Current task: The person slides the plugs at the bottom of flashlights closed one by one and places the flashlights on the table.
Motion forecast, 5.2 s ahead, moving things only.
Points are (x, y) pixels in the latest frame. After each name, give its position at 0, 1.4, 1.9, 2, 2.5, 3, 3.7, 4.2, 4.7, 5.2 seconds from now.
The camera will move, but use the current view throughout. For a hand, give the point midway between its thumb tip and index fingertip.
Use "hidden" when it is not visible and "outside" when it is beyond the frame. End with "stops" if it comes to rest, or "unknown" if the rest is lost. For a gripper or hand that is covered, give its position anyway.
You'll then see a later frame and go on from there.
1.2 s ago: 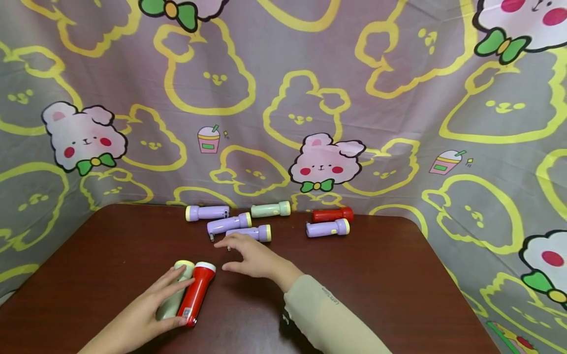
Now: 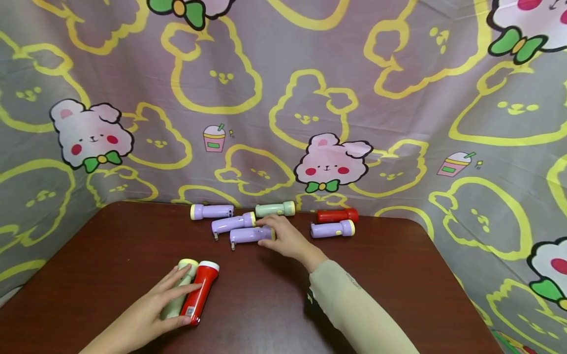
purple flashlight with yellow rim: (252, 235) (252, 235) (252, 236) (253, 236) (251, 237) (261, 235) (271, 238) (276, 242) (279, 247) (283, 256)
right hand: (256, 234) (253, 237) (254, 238) (254, 237) (254, 238) (263, 236) (273, 239) (277, 243) (280, 249) (285, 257)

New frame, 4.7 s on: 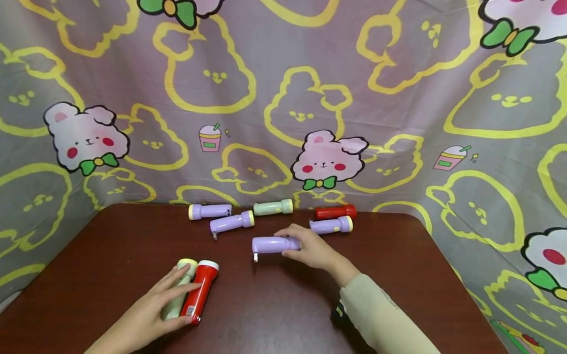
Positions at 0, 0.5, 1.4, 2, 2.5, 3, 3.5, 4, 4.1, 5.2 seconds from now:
purple flashlight with yellow rim: (276, 245) (281, 253) (288, 268) (287, 277) (284, 281) (280, 286) stops
left hand: (198, 304) (198, 305) (199, 305) (205, 297) (223, 292) (245, 291) (254, 290) stops
right hand: (278, 247) (283, 254) (289, 269) (288, 278) (284, 282) (281, 286) stops

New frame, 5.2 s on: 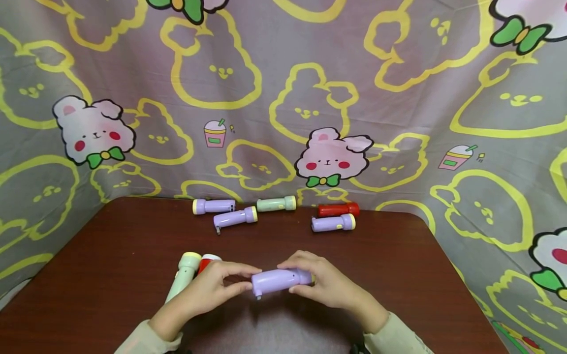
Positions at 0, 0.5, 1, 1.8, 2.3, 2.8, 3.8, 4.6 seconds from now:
purple flashlight with yellow rim: (283, 281) (282, 281) (279, 284) (271, 284) (260, 284) (245, 285) (225, 290) (221, 291)
left hand: (257, 281) (257, 280) (253, 285) (241, 288) (214, 279) (201, 278) (207, 286) (208, 291)
right hand: (282, 281) (282, 282) (279, 283) (273, 283) (263, 282) (248, 282) (228, 285) (224, 279)

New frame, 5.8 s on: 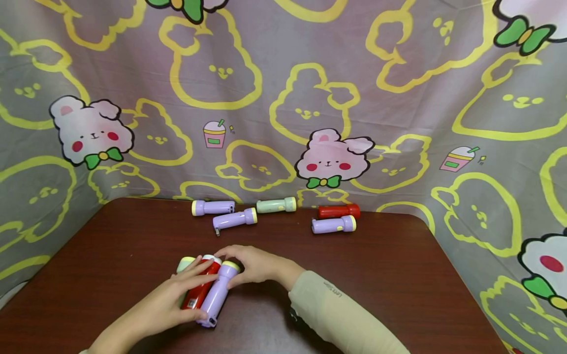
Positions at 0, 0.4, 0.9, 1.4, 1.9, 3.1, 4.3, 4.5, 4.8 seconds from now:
purple flashlight with yellow rim: (235, 219) (235, 219) (235, 219) (235, 219) (235, 219) (240, 225) (259, 224) stops
right hand: (220, 272) (223, 270) (244, 233) (247, 217) (241, 218) (247, 229) (264, 228) (267, 230) (268, 231)

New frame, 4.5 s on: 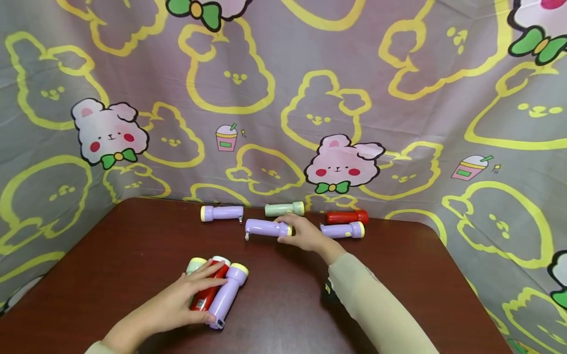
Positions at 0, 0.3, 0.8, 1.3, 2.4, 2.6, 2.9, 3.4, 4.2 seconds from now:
purple flashlight with yellow rim: (269, 228) (270, 230) (277, 235) (286, 243) (301, 258) (301, 258) (303, 262) (302, 271) (298, 280)
left hand: (223, 303) (222, 303) (224, 303) (227, 301) (229, 303) (229, 302) (228, 292) (242, 280) (268, 278)
right hand: (275, 233) (276, 234) (284, 240) (294, 248) (308, 263) (309, 264) (311, 267) (310, 276) (307, 283)

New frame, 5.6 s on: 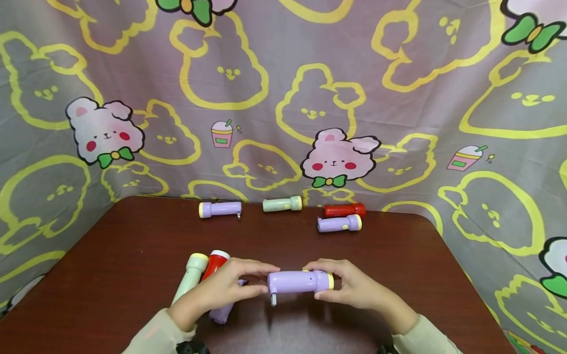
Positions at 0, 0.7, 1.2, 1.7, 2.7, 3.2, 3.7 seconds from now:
purple flashlight with yellow rim: (300, 282) (302, 283) (301, 283) (300, 284) (291, 282) (274, 287) (263, 290)
left hand: (273, 282) (275, 285) (274, 282) (273, 280) (264, 287) (261, 291) (247, 289)
right hand: (309, 285) (310, 286) (309, 286) (309, 287) (300, 283) (282, 285) (271, 286)

